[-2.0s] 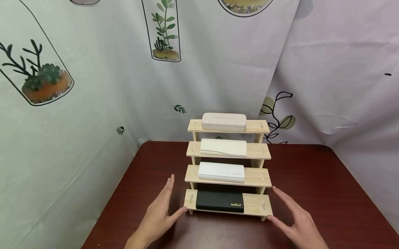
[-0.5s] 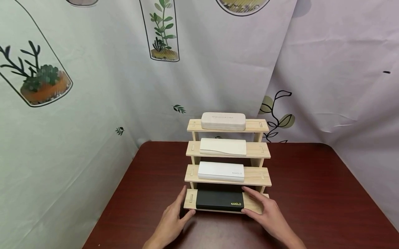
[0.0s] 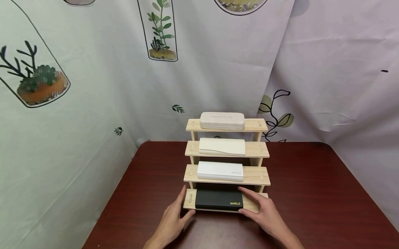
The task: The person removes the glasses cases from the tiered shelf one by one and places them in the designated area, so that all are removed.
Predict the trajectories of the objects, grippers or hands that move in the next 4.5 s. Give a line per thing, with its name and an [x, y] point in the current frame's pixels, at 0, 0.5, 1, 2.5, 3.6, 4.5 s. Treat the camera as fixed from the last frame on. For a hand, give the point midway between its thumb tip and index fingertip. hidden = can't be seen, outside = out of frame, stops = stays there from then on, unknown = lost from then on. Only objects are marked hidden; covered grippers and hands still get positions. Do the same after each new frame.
black glasses case: [219, 199] [219, 199] [219, 199] [224, 203] [261, 189] [297, 164]
right hand: [237, 201] [235, 203] [235, 203] [241, 206] [282, 192] [322, 169]

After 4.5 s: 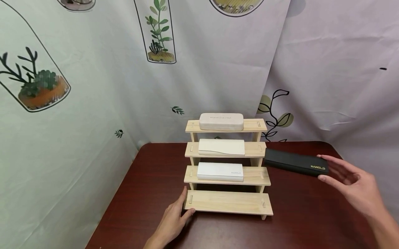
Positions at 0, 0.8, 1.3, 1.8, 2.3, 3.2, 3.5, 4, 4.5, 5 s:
black glasses case: [296, 163] [295, 148] [287, 148] [282, 154] [281, 154] [282, 151] stops
right hand: [322, 168] [316, 152] [303, 151] [293, 154] [292, 155] [295, 153] [296, 153] [295, 152] [299, 154] [309, 143]

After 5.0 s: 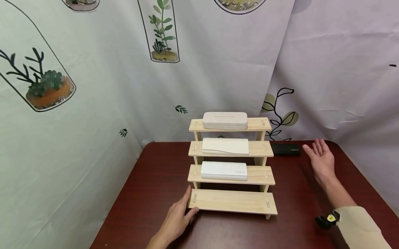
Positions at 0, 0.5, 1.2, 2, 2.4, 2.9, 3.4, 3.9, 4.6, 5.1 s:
left hand: [191, 199] [191, 199] [186, 189] [189, 178] [191, 175] stops
right hand: [314, 142] [304, 139] [287, 155] [260, 170] [249, 172] [244, 170] [241, 170] [240, 172] stops

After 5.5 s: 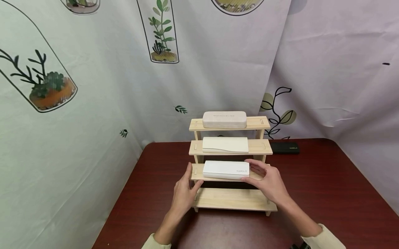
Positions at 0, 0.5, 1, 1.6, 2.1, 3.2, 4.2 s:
white glasses case with logo: [226, 169] [234, 170] [240, 170] [255, 168] [270, 166] [296, 168] [296, 167]
right hand: [242, 171] [250, 171] [258, 170] [275, 169] [293, 167] [320, 168] [317, 164]

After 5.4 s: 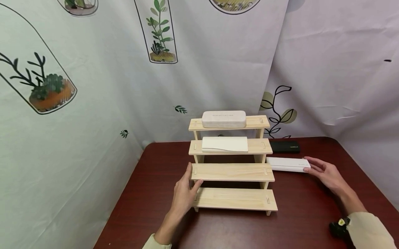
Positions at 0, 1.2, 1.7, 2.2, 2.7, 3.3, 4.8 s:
right hand: [305, 165] [302, 161] [302, 158] [302, 158] [302, 157] [303, 157] [310, 148]

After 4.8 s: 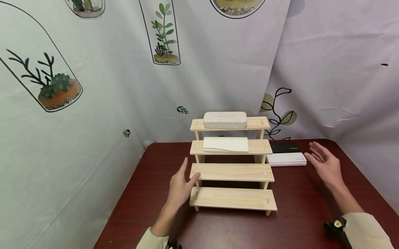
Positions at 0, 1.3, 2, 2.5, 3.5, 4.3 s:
left hand: [190, 166] [192, 150] [194, 149] stops
right hand: [309, 149] [257, 143] [246, 144] stops

